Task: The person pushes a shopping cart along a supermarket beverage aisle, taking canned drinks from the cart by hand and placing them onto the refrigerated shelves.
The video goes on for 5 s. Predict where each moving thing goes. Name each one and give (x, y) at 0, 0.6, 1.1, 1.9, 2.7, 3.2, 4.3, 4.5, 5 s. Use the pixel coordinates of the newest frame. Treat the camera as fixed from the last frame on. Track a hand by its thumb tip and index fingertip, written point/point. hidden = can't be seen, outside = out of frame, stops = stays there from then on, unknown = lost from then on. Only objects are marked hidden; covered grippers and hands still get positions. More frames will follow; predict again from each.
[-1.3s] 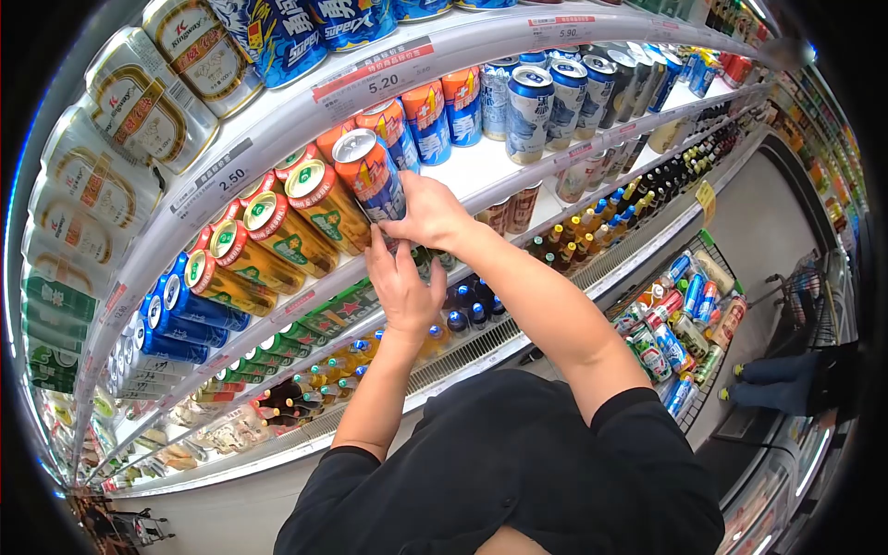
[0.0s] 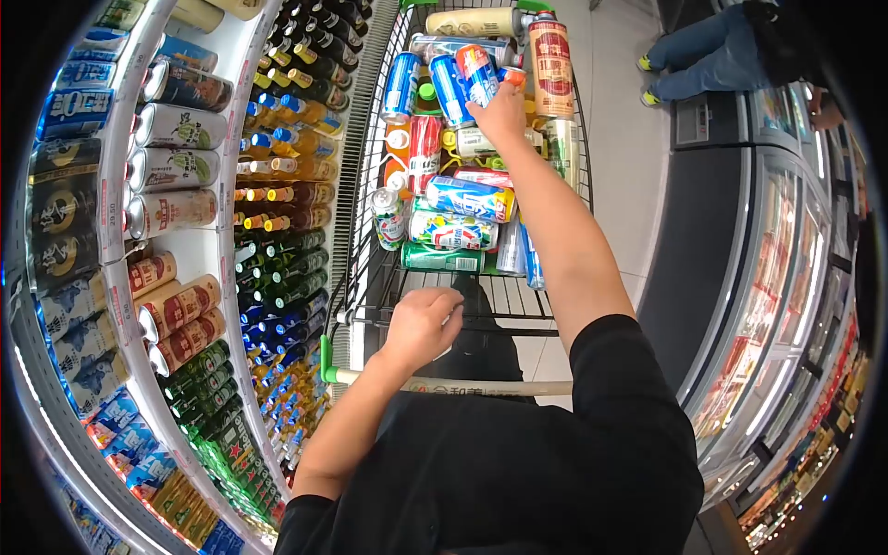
orange and blue beer can: (477, 75) (416, 191) (218, 377) (125, 450) (131, 449) stops
orange and blue beer can: (512, 80) (512, 80) (512, 80) (512, 80) (512, 80) (512, 80) (501, 78) (495, 83) (226, 351)
left hand: (457, 309)/(457, 299) (445, 215)/(435, 202) (249, 399)/(234, 358) (174, 465)/(157, 469) (178, 457)/(154, 465) (237, 406)/(219, 396) (393, 328)/(390, 311) (387, 338)/(381, 318) (287, 391)/(250, 336)
right hand: (469, 105)/(501, 92) (431, 242)/(456, 189) (263, 393)/(243, 341) (147, 459)/(125, 434) (154, 457)/(128, 431) (217, 401)/(220, 394) (486, 81)/(527, 59) (482, 80)/(537, 45) (183, 361)/(184, 257)

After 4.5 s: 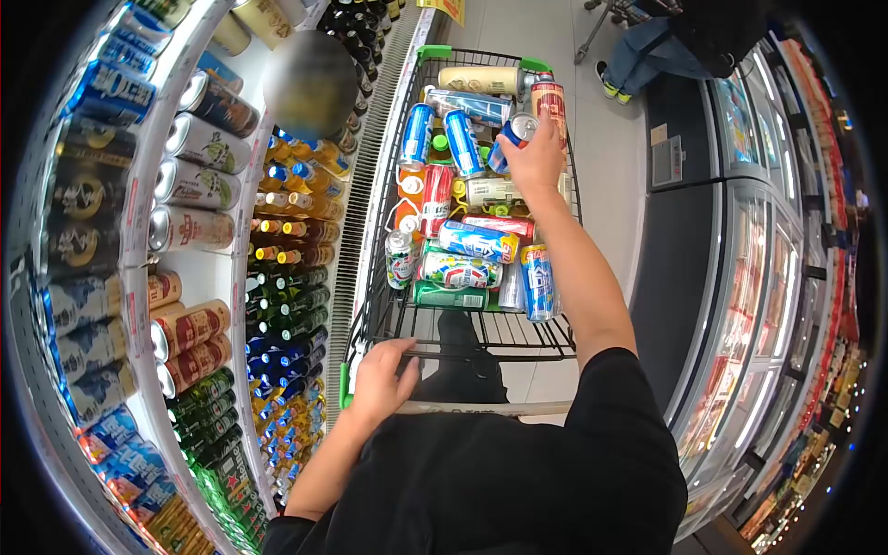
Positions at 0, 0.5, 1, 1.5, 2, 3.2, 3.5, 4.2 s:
orange and blue beer can: (511, 142) (277, 364) (179, 451) (111, 448) (114, 429) (119, 436) stops
wire shopping cart with green corners: (472, 222) (472, 222) (472, 222) (472, 222) (472, 222) (474, 249) (470, 227) (472, 216)
left hand: (415, 362)/(411, 343) (329, 407)/(288, 355) (221, 485)/(202, 438) (176, 467)/(159, 450) (190, 456)/(172, 439) (358, 407)/(356, 395) (391, 398)/(379, 392) (388, 365)/(376, 366)
right hand: (499, 138)/(546, 109) (235, 370)/(248, 266) (210, 480)/(191, 436) (137, 473)/(108, 430) (142, 452)/(112, 415) (457, 400)/(465, 400) (483, 389)/(489, 398) (486, 364)/(491, 372)

